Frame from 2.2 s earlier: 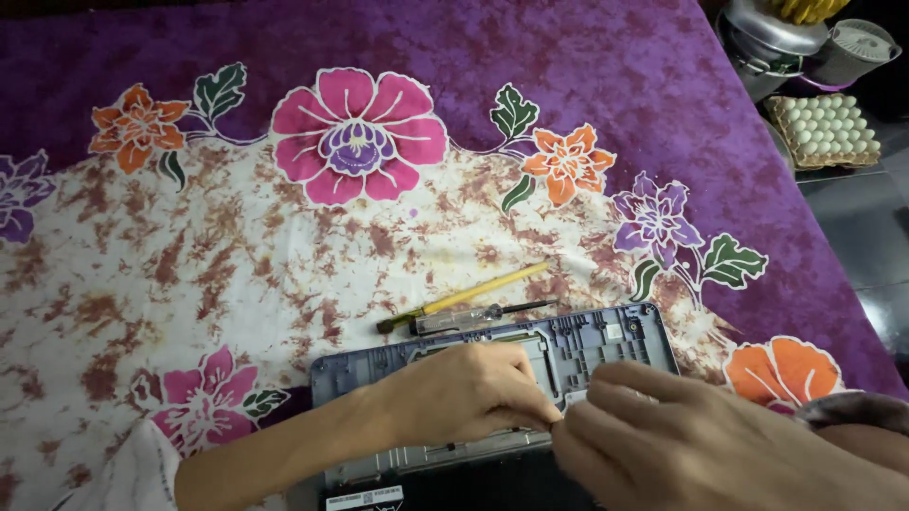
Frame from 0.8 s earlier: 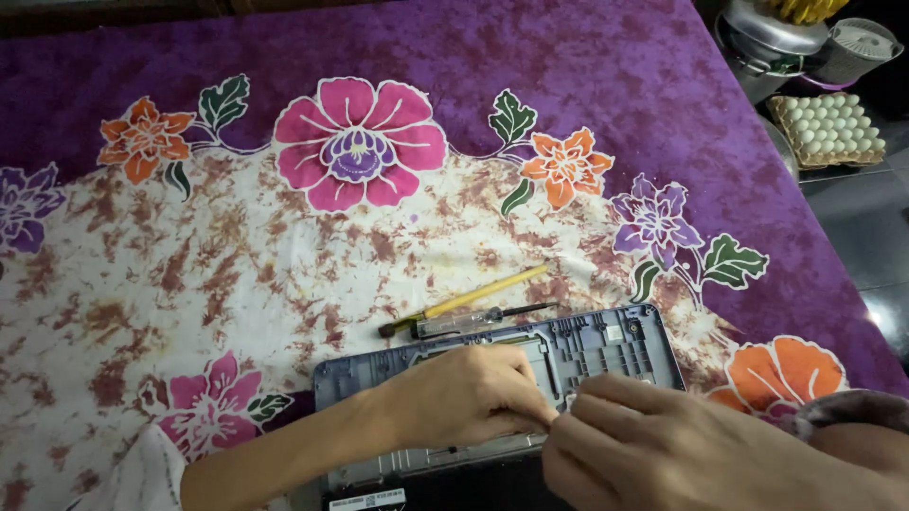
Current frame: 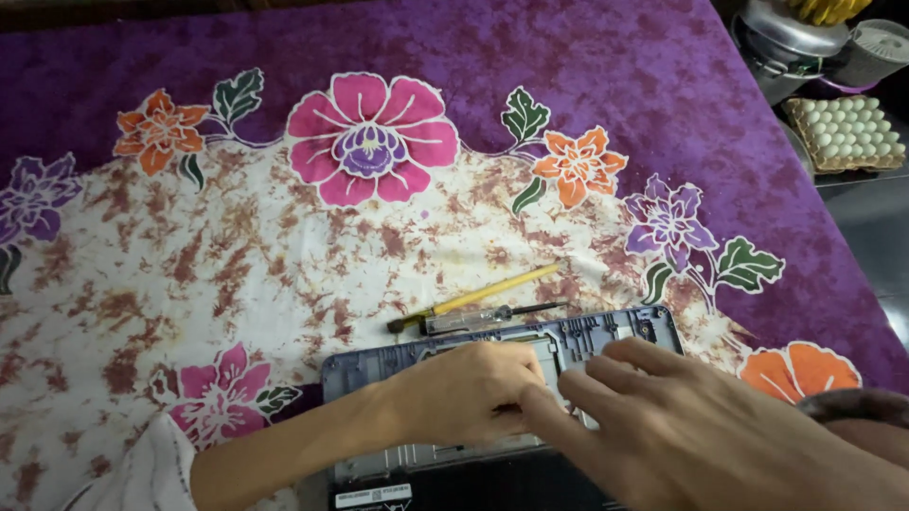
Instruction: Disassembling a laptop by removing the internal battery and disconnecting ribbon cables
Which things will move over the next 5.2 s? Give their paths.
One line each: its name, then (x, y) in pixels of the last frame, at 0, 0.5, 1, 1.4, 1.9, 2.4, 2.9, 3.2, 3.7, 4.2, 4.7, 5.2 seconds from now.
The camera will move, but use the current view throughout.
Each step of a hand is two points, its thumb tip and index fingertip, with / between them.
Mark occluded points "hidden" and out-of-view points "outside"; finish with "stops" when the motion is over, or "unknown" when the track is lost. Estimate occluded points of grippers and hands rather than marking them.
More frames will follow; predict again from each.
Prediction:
left hand: (547, 424)/(536, 417) (553, 432)/(549, 435) (536, 408)/(521, 402) (554, 438)/(569, 423) (549, 403)/(569, 408) (537, 399)/(559, 409) (536, 401)/(559, 411) (540, 403)/(562, 414) (543, 406)/(542, 399) (529, 397)/(558, 413) (536, 410)/(554, 417) (537, 408)/(562, 418)
right hand: (577, 441)/(535, 403) (590, 445)/(591, 441) (567, 437)/(579, 439) (551, 472)/(605, 435) (569, 418)/(577, 431) (596, 431)/(581, 431) (579, 434)/(588, 437) (564, 434)/(587, 445) (578, 429)/(583, 432) (570, 429)/(544, 423) (538, 473)/(578, 436) (535, 456)/(578, 451)

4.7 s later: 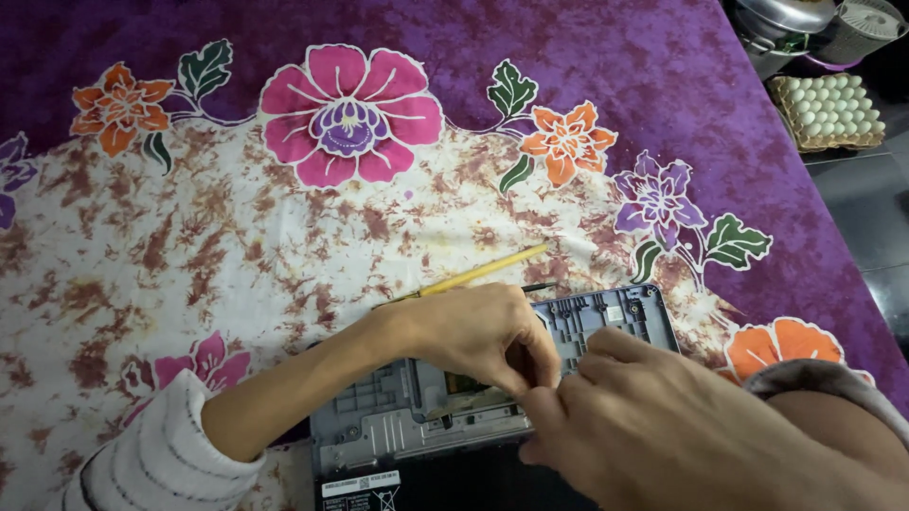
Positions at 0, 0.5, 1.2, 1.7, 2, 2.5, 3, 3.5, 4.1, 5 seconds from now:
left hand: (524, 393)/(543, 399) (526, 391)/(551, 401) (521, 391)/(543, 404) (526, 398)/(546, 406) (529, 403)/(544, 407) (528, 400)/(549, 404) (527, 396)/(544, 405) (533, 395)/(540, 405) (520, 393)/(540, 395) (530, 414)/(566, 400)
right hand: (527, 456)/(567, 418) (524, 440)/(567, 434) (536, 427)/(553, 438) (541, 416)/(580, 447) (546, 412)/(584, 446) (538, 426)/(549, 435) (534, 426)/(534, 431) (548, 417)/(551, 432) (542, 406)/(566, 419) (650, 425)/(614, 427)

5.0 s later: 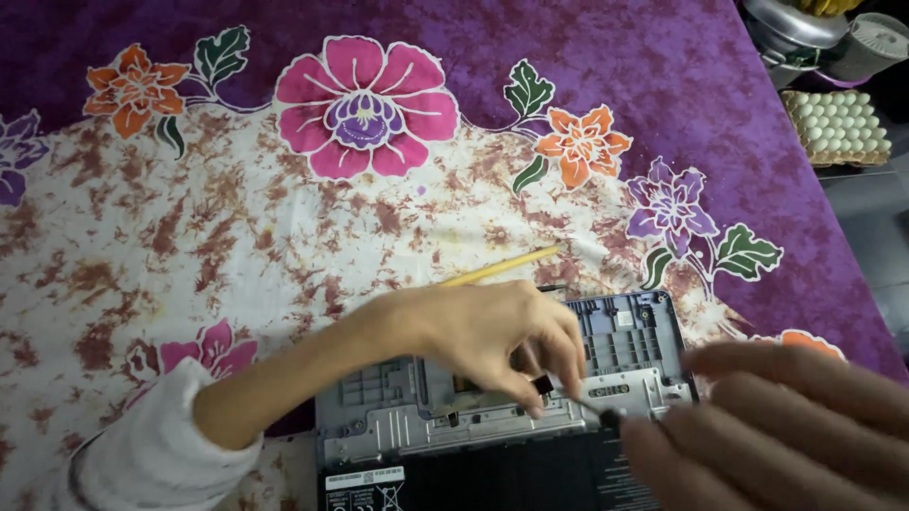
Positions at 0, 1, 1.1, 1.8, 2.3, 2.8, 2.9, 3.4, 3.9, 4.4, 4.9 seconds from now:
left hand: (539, 416)/(577, 404) (443, 362)/(449, 368) (448, 365)/(451, 367) (445, 366)/(456, 383) (446, 363)/(450, 380) (441, 374)/(450, 379) (451, 373)/(438, 383) (454, 375)/(450, 376) (467, 372)/(450, 377) (455, 437)/(435, 432) (454, 416)/(414, 428)
right hand: (670, 432)/(631, 433) (571, 454)/(608, 472) (541, 492)/(568, 491) (449, 465)/(488, 470) (454, 447)/(487, 455) (440, 442)/(485, 463) (439, 427)/(476, 448) (446, 422)/(481, 446) (443, 452)/(476, 456) (454, 461)/(464, 458) (451, 455)/(463, 448)

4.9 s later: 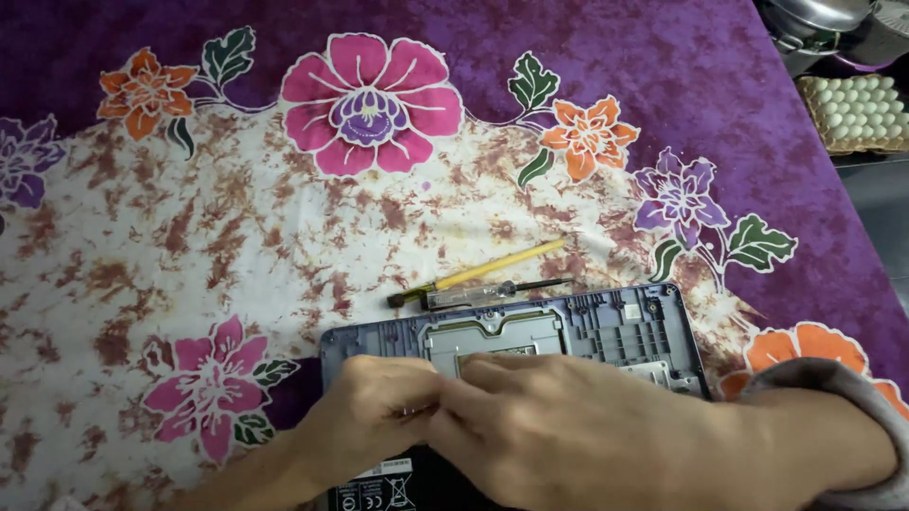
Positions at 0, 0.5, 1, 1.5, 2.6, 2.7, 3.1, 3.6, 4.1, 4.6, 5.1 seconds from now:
left hand: (456, 408)/(418, 420) (468, 404)/(450, 398) (477, 421)/(500, 398) (482, 393)/(479, 412) (462, 401)/(460, 408) (464, 406)/(488, 410) (478, 412)/(470, 419) (473, 414)/(457, 426) (473, 432)/(487, 400) (476, 434)/(486, 401) (464, 430)/(466, 414)
right hand: (453, 446)/(465, 439) (467, 409)/(481, 403) (474, 422)/(488, 423) (496, 412)/(517, 414) (448, 436)/(497, 434) (452, 445)/(498, 443) (468, 437)/(489, 425) (450, 450)/(506, 455) (459, 417)/(503, 422) (466, 458)/(481, 458) (453, 435)/(428, 384)

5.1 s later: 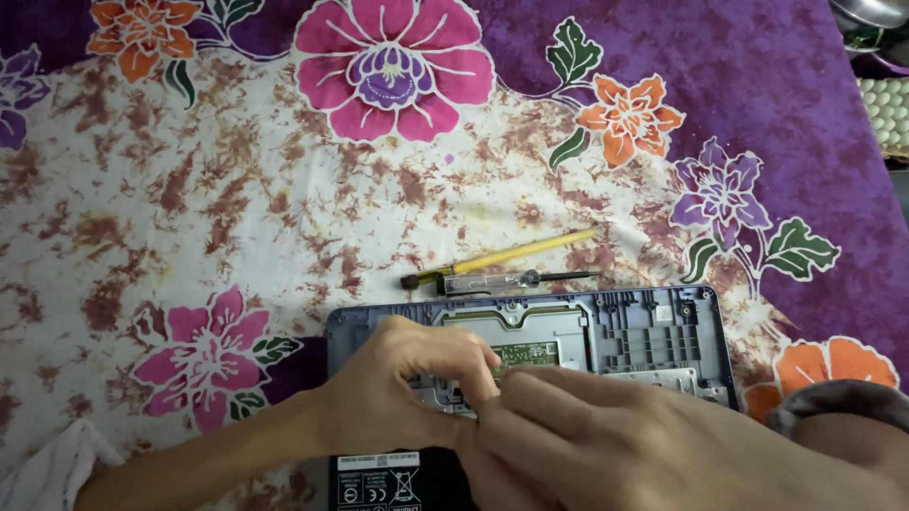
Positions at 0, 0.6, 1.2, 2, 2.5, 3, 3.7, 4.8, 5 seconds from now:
left hand: (488, 440)/(487, 419) (497, 444)/(483, 431) (502, 439)/(490, 421) (501, 436)/(505, 418) (497, 432)/(500, 424) (476, 415)/(489, 424) (490, 449)/(461, 417) (501, 453)/(500, 437) (499, 444)/(490, 424)
right hand: (482, 451)/(456, 390) outside/(512, 505) (474, 484)/(526, 482) (502, 453)/(512, 454) (487, 442)/(528, 442) (484, 433)/(521, 448) (452, 472)/(503, 475) (496, 483)/(530, 483) (497, 474)/(511, 465)

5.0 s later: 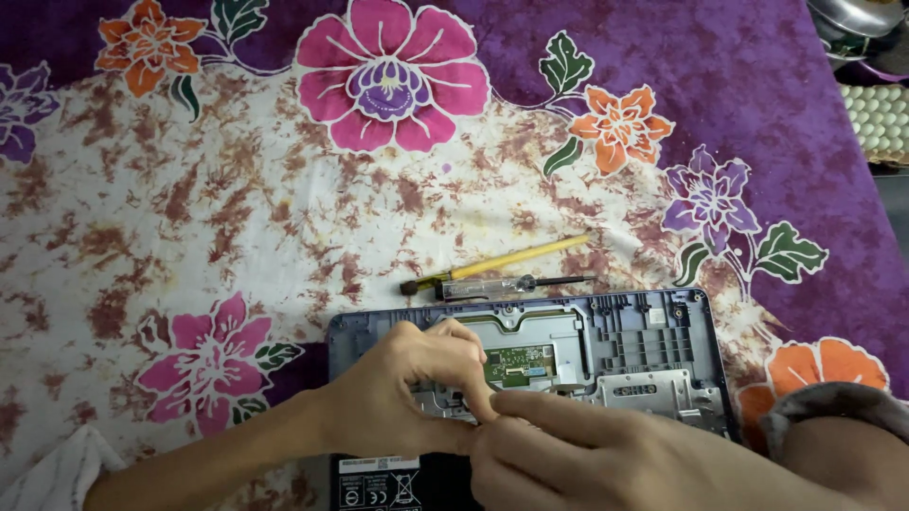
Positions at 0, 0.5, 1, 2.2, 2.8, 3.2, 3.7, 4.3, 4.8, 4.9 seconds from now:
small black-handled screwdriver: hidden hidden hidden hidden hidden hidden (477, 427) (483, 423) (489, 415) (490, 413)
left hand: (496, 444)/(487, 425) (498, 454)/(495, 435) (483, 464)/(477, 432) (496, 451)/(468, 421) (487, 435)/(508, 442) (481, 443)/(479, 443) (502, 445)/(474, 424) (478, 441)/(505, 432) (477, 397)/(506, 426) (464, 387)/(513, 416)
right hand: (493, 470)/(507, 462) (470, 477)/(507, 481) (474, 466)/(517, 470) (446, 460)/(513, 452) (494, 458)/(529, 484) (487, 441)/(478, 436) (480, 473)/(510, 477) (501, 465)/(525, 463) (490, 474)/(537, 480) (496, 468)/(537, 470)

